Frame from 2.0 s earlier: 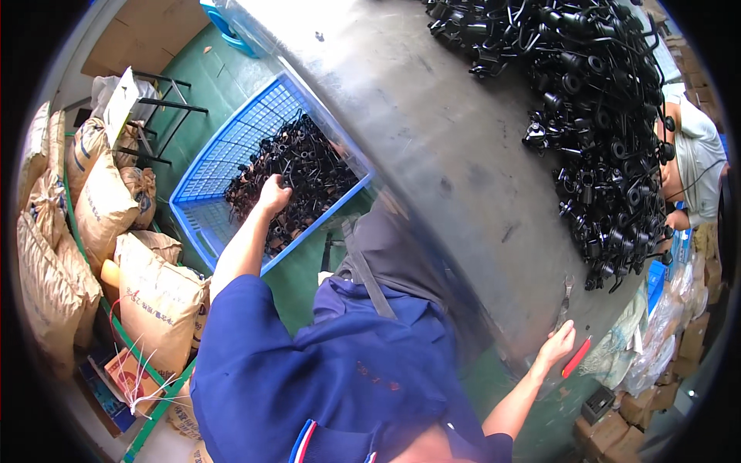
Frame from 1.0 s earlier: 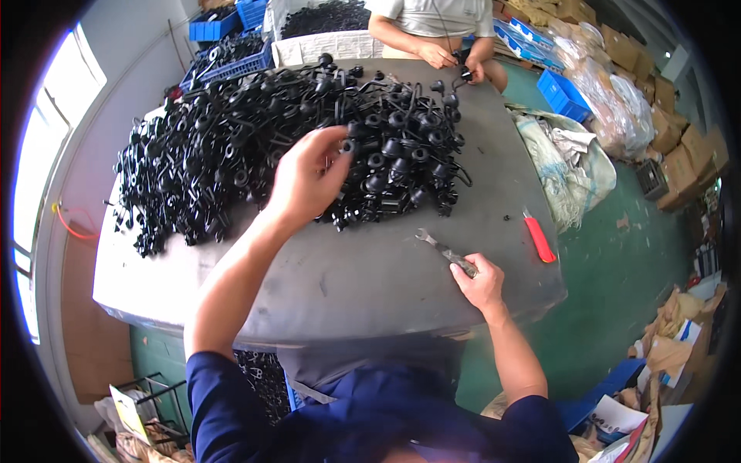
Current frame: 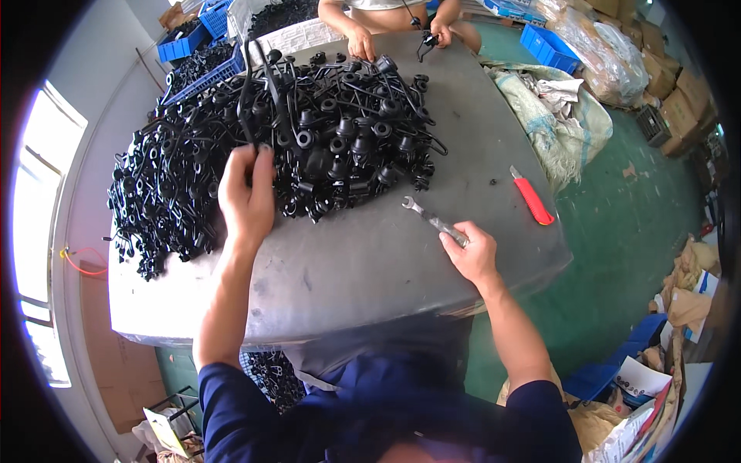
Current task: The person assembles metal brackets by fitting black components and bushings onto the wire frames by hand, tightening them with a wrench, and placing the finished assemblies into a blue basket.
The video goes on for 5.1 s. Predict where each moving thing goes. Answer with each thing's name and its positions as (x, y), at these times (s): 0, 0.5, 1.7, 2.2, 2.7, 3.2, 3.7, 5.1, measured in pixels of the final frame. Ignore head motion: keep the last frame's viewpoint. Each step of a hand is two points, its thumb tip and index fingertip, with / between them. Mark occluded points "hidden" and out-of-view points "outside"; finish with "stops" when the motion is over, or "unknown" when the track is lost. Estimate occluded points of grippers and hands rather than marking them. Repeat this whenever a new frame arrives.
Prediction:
black wire frame with coiled ends: (262, 98) (289, 269) (287, 273) (287, 273) (287, 273) (287, 273) (287, 273) (347, 282)
black clamp with bolt: hidden (433, 183) (344, 248) (344, 250) (345, 250) (344, 251) (339, 273) (348, 266)
left hand: (268, 157)/(267, 158) (279, 295)/(275, 296) (342, 243)/(340, 228) (342, 243)/(341, 229) (343, 244)/(342, 230) (357, 254)/(341, 222) (348, 272)/(329, 228) (336, 257)/(337, 256)
right hand: (444, 235)/(455, 231) (422, 192)/(435, 169) (362, 243)/(357, 241) (362, 244)/(358, 240) (365, 249)/(362, 244) (364, 263)/(354, 236) (356, 284)/(344, 263) (344, 280)/(339, 254)

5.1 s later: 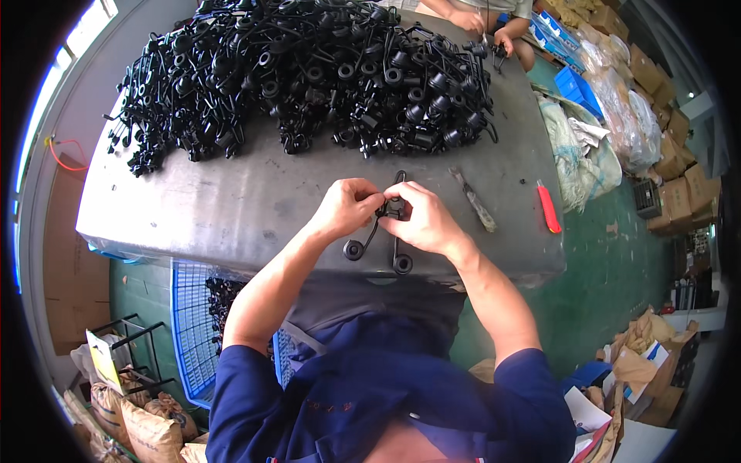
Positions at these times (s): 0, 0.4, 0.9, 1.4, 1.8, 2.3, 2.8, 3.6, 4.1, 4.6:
black wire frame with coiled ends: (388, 223) (388, 224) (389, 218) (375, 215) (374, 214) (374, 216) (375, 214) (372, 214) (370, 214) (373, 225)
black clamp with bolt: (391, 208) (389, 213) (390, 213) (375, 209) (374, 207) (374, 206) (375, 200) (372, 199) (370, 202) (372, 205)
black clamp washer: (429, 201) (429, 201) (429, 201) (418, 207) (404, 200) (391, 208) (389, 204) hidden hidden hidden
left hand: (382, 196)/(379, 197) (375, 198)/(374, 201) (381, 200)/(378, 188) (368, 200)/(360, 182) (367, 202)/(361, 182) (363, 199)/(362, 180) (381, 203)/(363, 183) (370, 198)/(366, 185) (368, 178)/(370, 183) (382, 209)/(380, 190)
right hand: (386, 221)/(389, 194) (385, 223)/(389, 202) (382, 225)/(388, 197) (422, 216)/(421, 199) (410, 204)/(412, 198) (393, 206)/(399, 206) (391, 212)/(395, 204) (430, 205)/(427, 194) (393, 213)/(396, 203) (391, 223)/(391, 213)

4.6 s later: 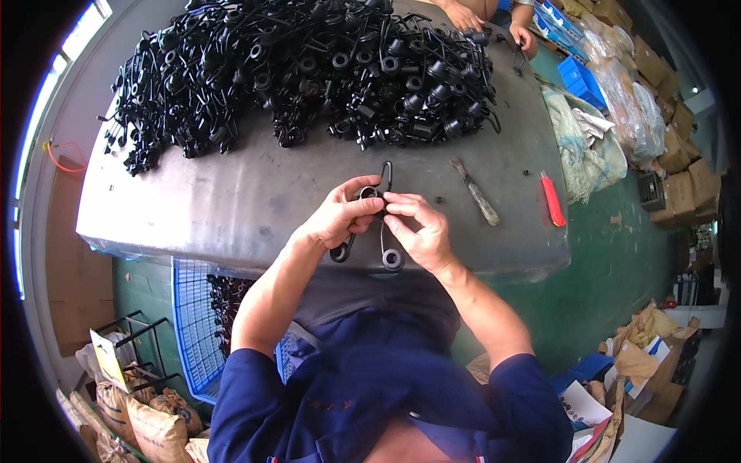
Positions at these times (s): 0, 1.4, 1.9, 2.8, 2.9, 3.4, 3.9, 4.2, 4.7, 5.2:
black wire frame with coiled ends: (372, 219) (380, 217) (383, 219) (384, 217) (384, 217) (385, 216) (386, 214) (389, 212) (399, 209) (346, 185)
black clamp with bolt: (370, 198) (378, 204) (381, 208) (383, 208) (382, 208) (383, 208) (387, 208) (391, 210) (401, 209) (345, 175)
small black nut: (439, 200) (394, 204) (398, 211) (400, 210) (399, 210) hidden hidden hidden hidden hidden
left hand: (380, 202)/(379, 182) (376, 188)/(385, 183) (382, 192)/(387, 186) (382, 192)/(388, 185) (383, 192)/(388, 186) (383, 192)/(387, 186) (385, 193)/(388, 183) (391, 196)/(391, 184) (407, 203)/(405, 187) (351, 176)/(339, 155)
right hand: (390, 216)/(390, 206) (397, 207)/(399, 203) (403, 220)/(403, 211) (402, 214)/(403, 208) (402, 210)/(403, 211) (404, 201)/(405, 220) (407, 198)/(403, 220) (407, 202)/(406, 217) (417, 205)/(415, 220) (479, 218)/(488, 205)

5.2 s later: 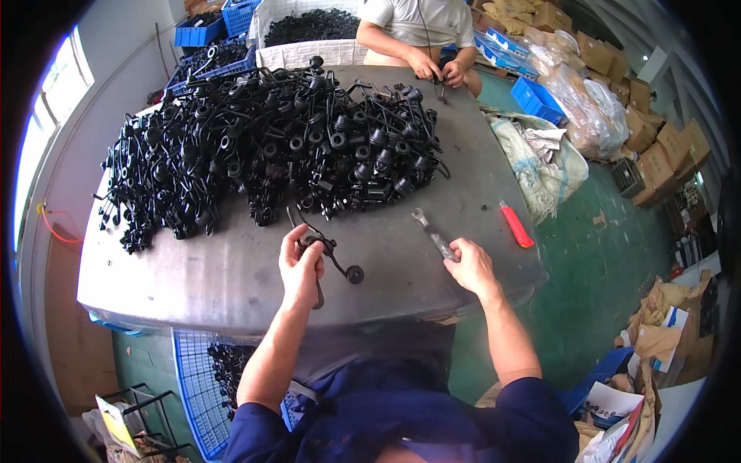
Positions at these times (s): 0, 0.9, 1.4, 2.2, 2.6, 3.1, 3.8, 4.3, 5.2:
small metal wrench: (437, 237) (366, 264) (401, 255) (449, 243) stops
black wire frame with coiled ends: (317, 252) (319, 253) (379, 294) (169, 342) (231, 395) (256, 411) hidden hidden hidden
black clamp with bolt: (315, 244) (310, 240) (364, 316) (156, 332) (230, 392) (255, 409) hidden hidden hidden
black wire frame with coiled ends: hidden hidden hidden hidden hidden hidden (350, 260) (320, 255) (320, 255)
black clamp with bolt: hidden hidden hidden hidden hidden hidden hidden (277, 221) (378, 250)
left hand: (320, 244)/(307, 227) (306, 239)/(296, 227) (377, 333)/(381, 305) (159, 336)/(144, 323) (233, 394)/(224, 385) (259, 414)/(254, 407) (187, 320)/(175, 308) (279, 229)/(270, 211) (386, 256)/(377, 235)
right hand: (446, 260)/(452, 246) (379, 280)/(382, 269) (404, 236)/(400, 251) (467, 193)/(471, 194) (458, 118)/(461, 114) (435, 97)/(443, 110) (385, 273)/(388, 240) (407, 259)/(408, 243) (398, 238)/(394, 247)

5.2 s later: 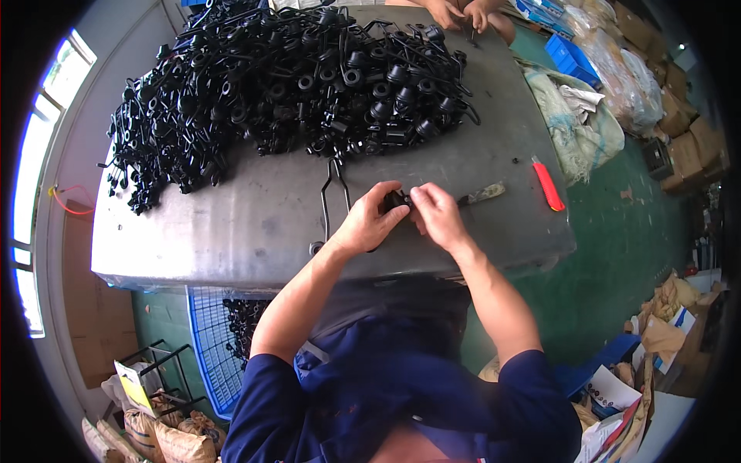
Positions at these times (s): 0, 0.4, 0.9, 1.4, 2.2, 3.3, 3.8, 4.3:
black wire frame with coiled ends: (336, 206) (336, 206) (336, 206) (336, 206) (336, 206) (336, 206) (354, 227) (350, 232)
black clamp with bolt: (396, 201) (381, 203) (381, 202) (380, 201) (387, 187) (385, 221) (385, 200) (383, 202)
left hand: (404, 208)/(396, 184) (388, 196)/(373, 175) (386, 194)/(373, 175) (386, 192)/(374, 175) (400, 192)/(383, 161) (330, 199)/(314, 169) (360, 222)/(352, 197) (367, 208)/(368, 197)
right hand: (419, 189)/(414, 198) (401, 204)/(398, 201) (403, 195)/(398, 198) (400, 202)/(394, 198) (424, 202)/(422, 179) (391, 227)/(384, 205) (388, 210)/(386, 191) (377, 217)/(376, 194)

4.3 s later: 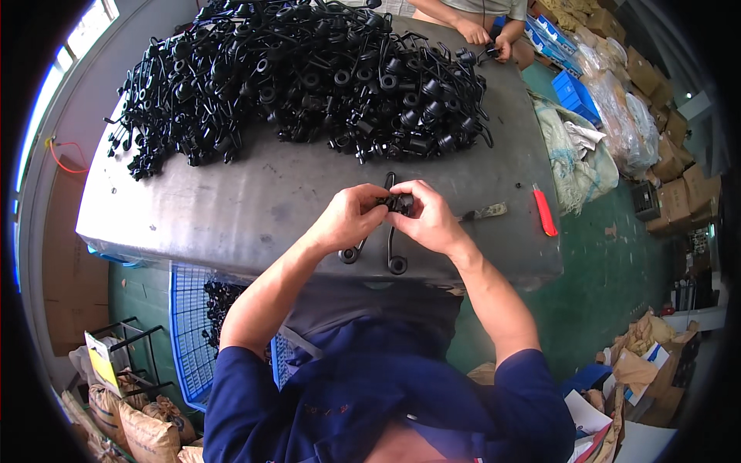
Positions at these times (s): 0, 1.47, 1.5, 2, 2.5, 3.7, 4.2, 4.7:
black clamp with bolt: (398, 204) (384, 212) (384, 212) (385, 212) (383, 208) (382, 210) (376, 217) (383, 218)
black clamp washer: hidden (424, 211) (427, 205) (398, 210) (397, 211) hidden hidden hidden
left hand: (383, 207)/(383, 197) (377, 207)/(376, 189) (376, 208)/(376, 190) (375, 207)/(378, 189) (390, 213)/(378, 192) (379, 184)/(387, 193) (374, 190)/(387, 202) (391, 218)/(391, 202)
right hand: (391, 217)/(393, 195) (428, 208)/(427, 200) (427, 208)/(426, 200) (403, 221)/(404, 187) (399, 226)/(402, 194) (401, 230)/(402, 218) (391, 229)/(394, 217) (434, 209)/(439, 196)

